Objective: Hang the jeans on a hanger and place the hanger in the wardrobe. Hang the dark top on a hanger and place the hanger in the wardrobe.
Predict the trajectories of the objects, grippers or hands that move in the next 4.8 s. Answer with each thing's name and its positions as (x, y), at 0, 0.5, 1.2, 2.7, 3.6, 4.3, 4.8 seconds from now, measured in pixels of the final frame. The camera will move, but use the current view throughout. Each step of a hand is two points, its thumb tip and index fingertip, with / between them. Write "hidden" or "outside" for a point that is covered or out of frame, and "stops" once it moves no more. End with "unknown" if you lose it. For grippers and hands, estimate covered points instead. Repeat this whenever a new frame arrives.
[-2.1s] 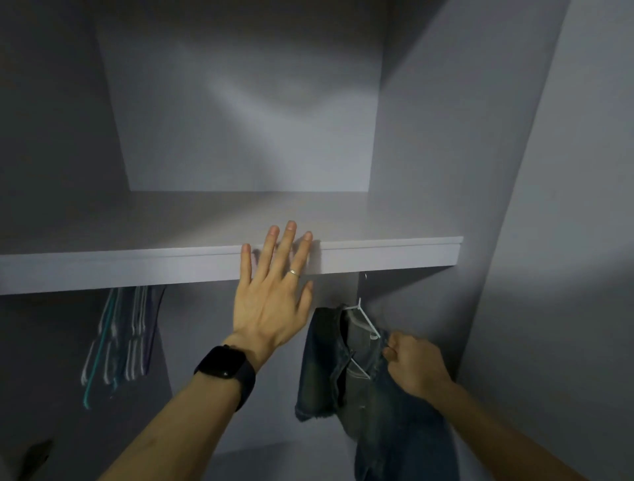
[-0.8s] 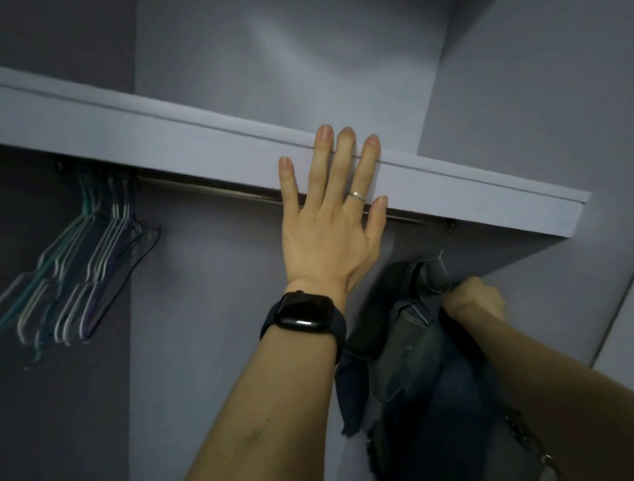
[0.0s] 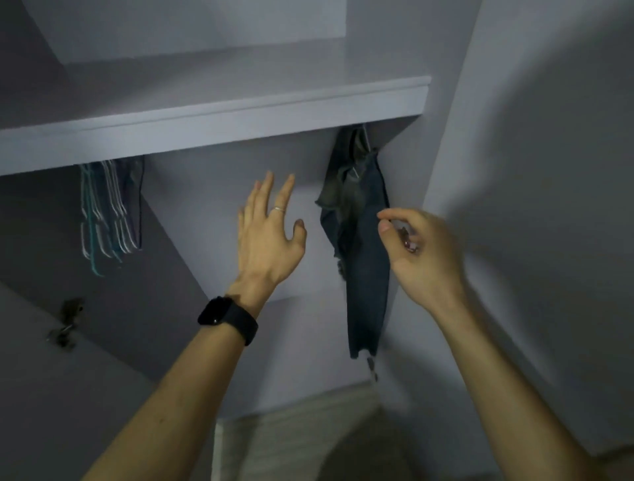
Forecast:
dark top with white collar: hidden hidden hidden hidden outside (320, 381) (294, 312)
left hand: (297, 223)/(285, 177) (398, 394)/(417, 368) outside outside outside (314, 322)/(355, 298) (274, 226)/(272, 221)
right hand: (383, 224)/(375, 217) (446, 448)/(449, 435) outside outside outside (451, 356)/(455, 369) (368, 261)/(379, 252)

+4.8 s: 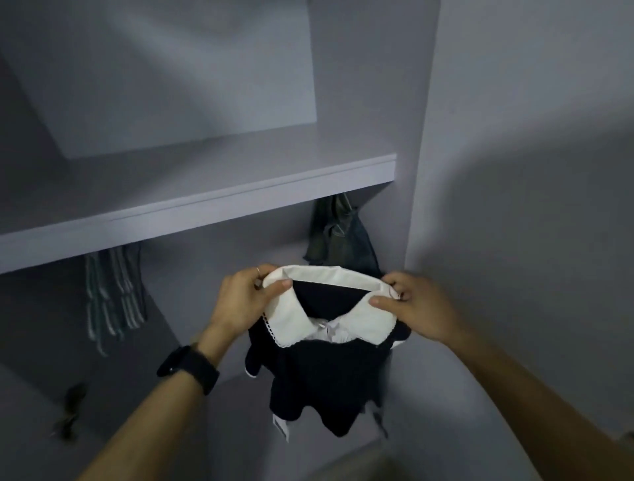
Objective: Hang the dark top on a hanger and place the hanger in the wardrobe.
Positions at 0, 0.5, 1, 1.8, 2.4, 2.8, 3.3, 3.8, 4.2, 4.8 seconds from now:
dark top with white collar: (327, 352) (249, 395) (126, 446) outside outside outside outside outside (187, 436) (199, 369)
purple wire hanger: (141, 283) (141, 283) (141, 283) (128, 274) (151, 256) (201, 310) (235, 381) (281, 341) (235, 290) (240, 281)
left hand: (286, 281)/(284, 277) (186, 330)/(178, 333) (58, 395)/(44, 404) outside outside (76, 428)/(81, 431) (196, 423)/(203, 419) (210, 387)/(191, 345) (193, 328)/(186, 329) (107, 295)/(103, 296)
right hand: (371, 300)/(378, 292) (285, 309)/(289, 298) (188, 356)/(204, 349) (131, 311)/(136, 312) (157, 265)/(175, 274) (241, 337)/(262, 365) (274, 434)/(294, 445) (301, 305)/(310, 333) (275, 293)/(280, 306) (275, 264)/(277, 286)

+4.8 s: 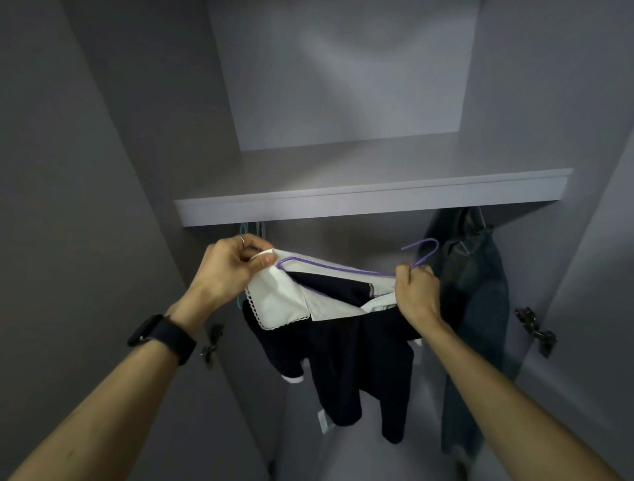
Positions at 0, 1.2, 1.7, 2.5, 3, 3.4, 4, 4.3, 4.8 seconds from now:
dark top with white collar: (337, 337) (328, 393) (319, 367) (334, 378) (425, 361) (454, 313) (434, 290) (440, 284) (450, 277)
purple wire hanger: (367, 275) (326, 307) (302, 298) (325, 313) (407, 285) (454, 238) (450, 236) (452, 225) (462, 227)
left hand: (275, 256)/(272, 256) (336, 307)/(331, 313) (315, 283)/(308, 300) (332, 293)/(323, 295) (363, 266)/(367, 242) (396, 207)/(389, 172) (400, 204)/(391, 171) (398, 205)/(389, 173) (396, 205)/(387, 174)
right hand: (408, 265)/(402, 288) (367, 317)/(363, 331) (400, 315)/(399, 298) (371, 328)/(381, 331) (432, 310)/(447, 318) (456, 258)/(466, 263) (450, 249)/(458, 261) (457, 237)/(468, 234) (471, 239)/(483, 241)

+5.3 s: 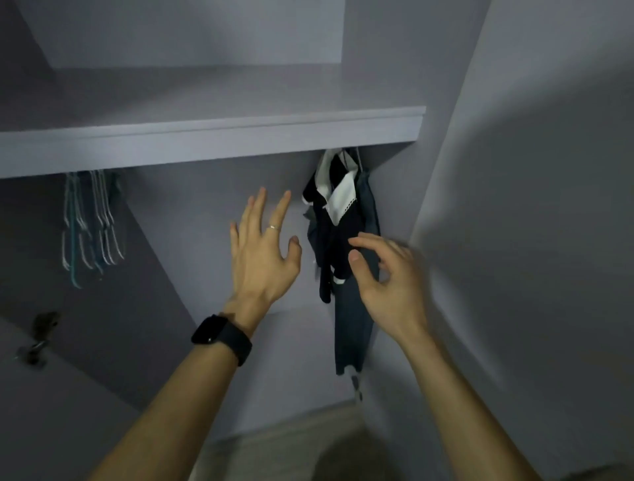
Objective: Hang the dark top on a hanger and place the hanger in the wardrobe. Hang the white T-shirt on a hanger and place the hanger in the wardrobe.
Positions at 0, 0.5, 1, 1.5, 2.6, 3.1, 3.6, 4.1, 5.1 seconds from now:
white T-shirt with black print: hidden hidden outside outside hidden outside outside outside (324, 415)
left hand: (292, 237)/(282, 192) (363, 385)/(376, 358) outside outside unknown
right hand: (353, 253)/(348, 239) (418, 437)/(421, 426) outside unknown

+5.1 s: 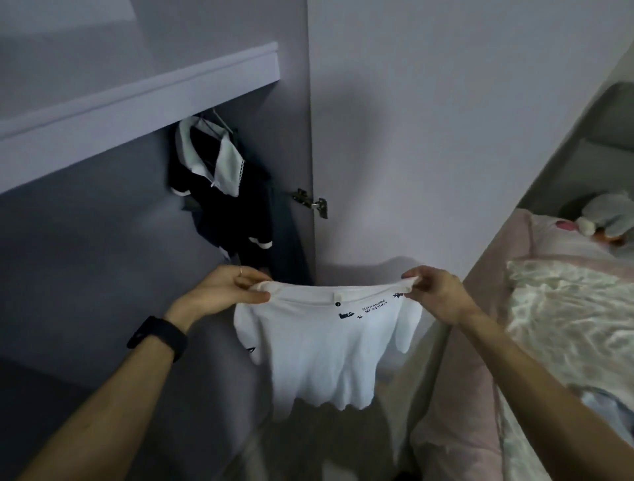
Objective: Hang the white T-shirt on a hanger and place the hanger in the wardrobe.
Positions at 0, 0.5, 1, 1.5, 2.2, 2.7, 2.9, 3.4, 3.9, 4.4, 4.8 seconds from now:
white T-shirt with black print: (325, 342) (281, 324) (245, 366) outside outside outside outside outside outside outside (273, 449)
white notched wire hanger: hidden hidden hidden hidden hidden outside outside outside (53, 299) (182, 409) (220, 367)
left hand: (268, 300)/(271, 285) (194, 314)/(188, 322) (184, 340)/(178, 340) (144, 435)/(132, 443) outside outside outside outside outside (166, 442)/(155, 413) (197, 412)/(207, 399)
right hand: (408, 295)/(402, 283) (323, 259)/(330, 264) (226, 308)/(243, 311) (150, 425)/(149, 429) (20, 350)/(8, 336) outside outside outside (104, 308)/(150, 319) (271, 370)/(315, 365) (300, 341)/(331, 331)

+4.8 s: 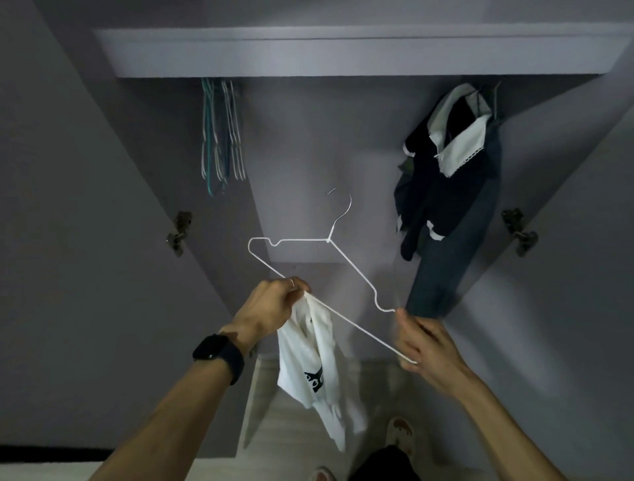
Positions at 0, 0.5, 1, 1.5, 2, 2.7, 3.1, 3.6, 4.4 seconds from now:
white T-shirt with black print: (312, 362) (304, 337) (318, 335) (329, 337) (316, 310) (300, 286) (322, 281) (276, 263) (311, 285)
white notched wire hanger: (329, 273) (349, 280) (403, 300) (396, 280) (417, 292) (391, 123) (361, 124) (353, 153) (317, 204)
left hand: (297, 291)/(307, 291) (301, 293)/(314, 285) (309, 278)/(305, 256) (256, 286)/(255, 291) (277, 248)/(277, 254) (314, 174)/(313, 183) (318, 160)/(311, 175) (291, 143)/(285, 161) (253, 159)/(252, 164)
right hand: (392, 312)/(424, 338) (378, 304)/(376, 307) (362, 257)/(380, 276) (378, 265)/(383, 273) (403, 267)/(400, 273) (413, 132)/(422, 167) (396, 142)/(398, 161) (372, 172)/(383, 179) (325, 177)/(348, 185)

